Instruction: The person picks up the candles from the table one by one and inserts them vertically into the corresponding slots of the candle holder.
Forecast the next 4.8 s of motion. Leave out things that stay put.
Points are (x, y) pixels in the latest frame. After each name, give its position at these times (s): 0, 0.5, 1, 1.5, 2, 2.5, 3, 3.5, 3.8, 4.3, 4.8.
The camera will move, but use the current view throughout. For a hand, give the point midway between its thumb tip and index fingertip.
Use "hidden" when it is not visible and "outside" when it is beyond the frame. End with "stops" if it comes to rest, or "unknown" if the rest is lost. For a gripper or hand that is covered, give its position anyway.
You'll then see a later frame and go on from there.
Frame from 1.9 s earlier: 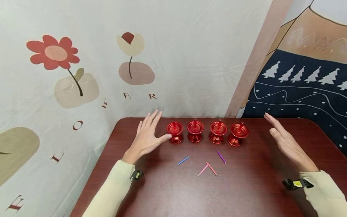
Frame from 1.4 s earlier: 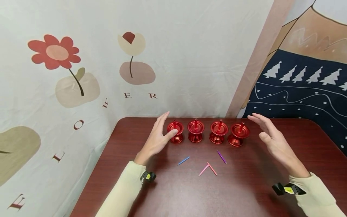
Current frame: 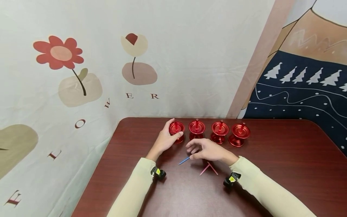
blue candle: (184, 160) (184, 160) (184, 160) (185, 157) (185, 142) (180, 126) (177, 121) (176, 122) stops
right hand: (183, 154) (183, 158) (185, 159) (186, 159) (183, 148) (175, 130) (172, 123) stops

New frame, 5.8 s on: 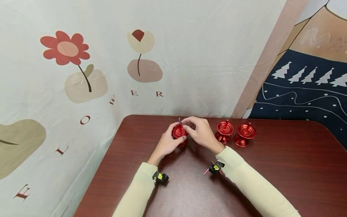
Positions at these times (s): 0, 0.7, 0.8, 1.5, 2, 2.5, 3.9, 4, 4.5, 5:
purple candle: hidden (229, 159) (229, 159) (229, 159) (229, 159) (229, 159) (223, 154) (223, 151) (219, 145) (215, 135)
left hand: (178, 129) (175, 128) (174, 127) (173, 127) (194, 130) (195, 123) (197, 126) stops
right hand: (178, 125) (201, 140) (205, 141) (219, 146) (223, 150) (224, 158) (223, 158) (222, 157) (217, 151) (210, 140)

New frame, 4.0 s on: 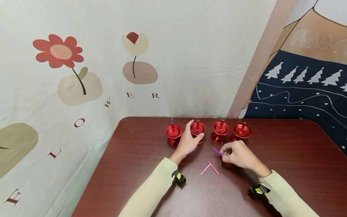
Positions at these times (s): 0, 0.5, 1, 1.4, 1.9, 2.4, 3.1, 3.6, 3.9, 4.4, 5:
purple candle: (218, 151) (214, 145) (210, 135) (205, 128) (204, 120) (202, 120) (200, 119) stops
right hand: (218, 157) (213, 151) (205, 141) (200, 131) (198, 122) (196, 121) (194, 121) (193, 122) (193, 122) (194, 123) (216, 128)

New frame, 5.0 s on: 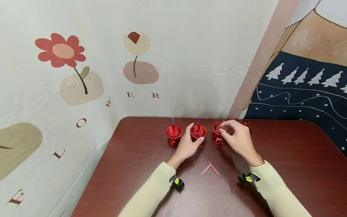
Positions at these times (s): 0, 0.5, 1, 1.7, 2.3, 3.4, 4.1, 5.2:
coral red candle: (214, 168) (214, 168) (214, 168) (214, 168) (214, 168) (230, 138) (224, 119) (222, 120)
left hand: (193, 130) (192, 141) (209, 147) (209, 137) (214, 137) stops
right hand: (216, 128) (219, 128) (217, 131) (217, 166) (212, 172) (226, 142) (220, 121) (218, 122)

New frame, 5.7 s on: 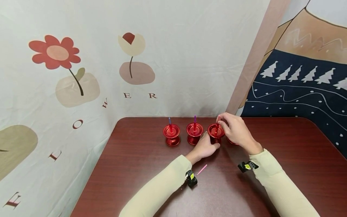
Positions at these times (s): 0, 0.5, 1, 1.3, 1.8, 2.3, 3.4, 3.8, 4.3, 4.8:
pink candle: (202, 170) (202, 170) (202, 170) (202, 170) (204, 169) (203, 160) (228, 142) (236, 128) (242, 122) (244, 123)
left hand: (212, 138) (212, 140) (204, 151) (198, 166) (195, 171) (200, 163) (224, 145) (233, 130) (238, 122) (240, 122)
right hand: (214, 122) (219, 123) (245, 128) (242, 130) (233, 135) (232, 137) stops

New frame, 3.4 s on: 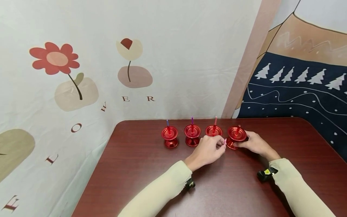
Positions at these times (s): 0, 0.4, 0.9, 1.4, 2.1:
pink candle: (225, 142) (232, 129) (237, 123) (240, 123) (242, 121)
left hand: (221, 145) (229, 131) (234, 122) (236, 122) (238, 122)

